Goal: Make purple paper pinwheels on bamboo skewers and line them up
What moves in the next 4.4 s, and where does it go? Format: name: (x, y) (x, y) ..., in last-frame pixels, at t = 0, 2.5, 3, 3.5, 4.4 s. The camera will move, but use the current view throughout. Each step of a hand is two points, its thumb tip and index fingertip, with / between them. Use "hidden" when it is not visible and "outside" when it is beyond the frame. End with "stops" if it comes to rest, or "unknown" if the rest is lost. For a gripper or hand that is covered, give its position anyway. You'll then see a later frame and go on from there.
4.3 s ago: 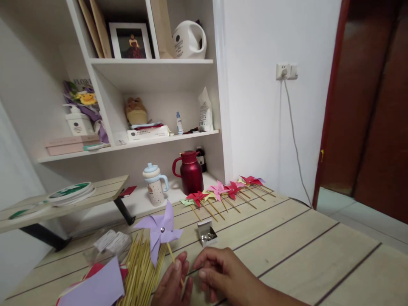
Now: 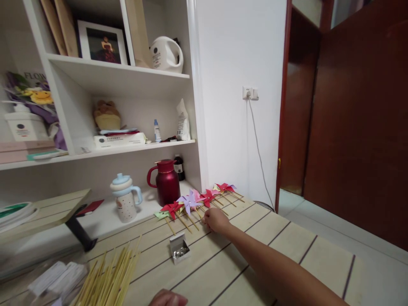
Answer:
right hand: (202, 221)/(204, 217) outside outside outside outside

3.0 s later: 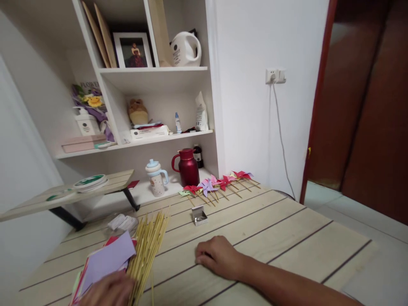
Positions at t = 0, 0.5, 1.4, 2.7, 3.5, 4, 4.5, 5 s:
purple paper square with diagonal slits: (108, 260) (108, 260) (118, 253) (109, 259) (129, 244) (124, 243) (188, 220) (192, 220)
right hand: (198, 261)/(199, 264) (199, 262)/(200, 267) (199, 263)/(200, 268) (201, 265)/(200, 268) (154, 235)/(154, 237) (143, 225)/(145, 227) (203, 211)/(206, 217) (209, 212)/(213, 217)

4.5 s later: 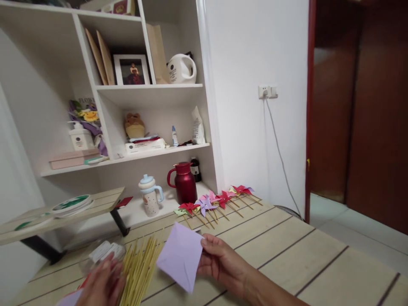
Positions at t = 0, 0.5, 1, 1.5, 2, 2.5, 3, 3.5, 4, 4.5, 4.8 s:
purple paper square with diagonal slits: (181, 256) (186, 256) (184, 270) (182, 267) (184, 263) (188, 266) (192, 261) (192, 266) (191, 275) (189, 269) (189, 268)
right hand: (200, 240)/(204, 247) (207, 241)/(212, 246) (199, 254)/(207, 258) (200, 251)/(207, 256) (202, 246)/(207, 253) (203, 242)/(205, 258) (200, 254)/(202, 251) (199, 256)/(204, 254) (197, 265)/(201, 258) (199, 266)/(201, 233) (199, 264)/(201, 233)

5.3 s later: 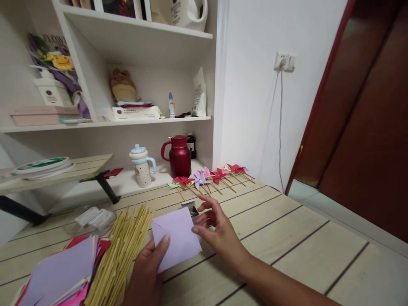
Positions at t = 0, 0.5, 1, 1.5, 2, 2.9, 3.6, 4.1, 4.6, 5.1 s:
purple paper square with diagonal slits: (175, 238) (164, 234) (162, 235) (187, 253) (185, 240) (172, 237) (178, 231) (178, 230) (179, 238) (179, 229)
left hand: (177, 258)/(176, 241) (164, 260)/(167, 239) (160, 263)/(158, 237) (182, 242)/(181, 239) (179, 238)/(179, 239) (176, 230)/(178, 238) (179, 237)/(180, 232) unknown
right hand: (194, 228)/(198, 199) (191, 234)/(189, 221) (194, 231)/(188, 226) (190, 235)/(192, 220) (194, 223)/(198, 221) (186, 256)/(176, 251) (186, 249)/(182, 253) (184, 249)/(183, 250) (178, 263)/(181, 263) (184, 248)/(183, 251)

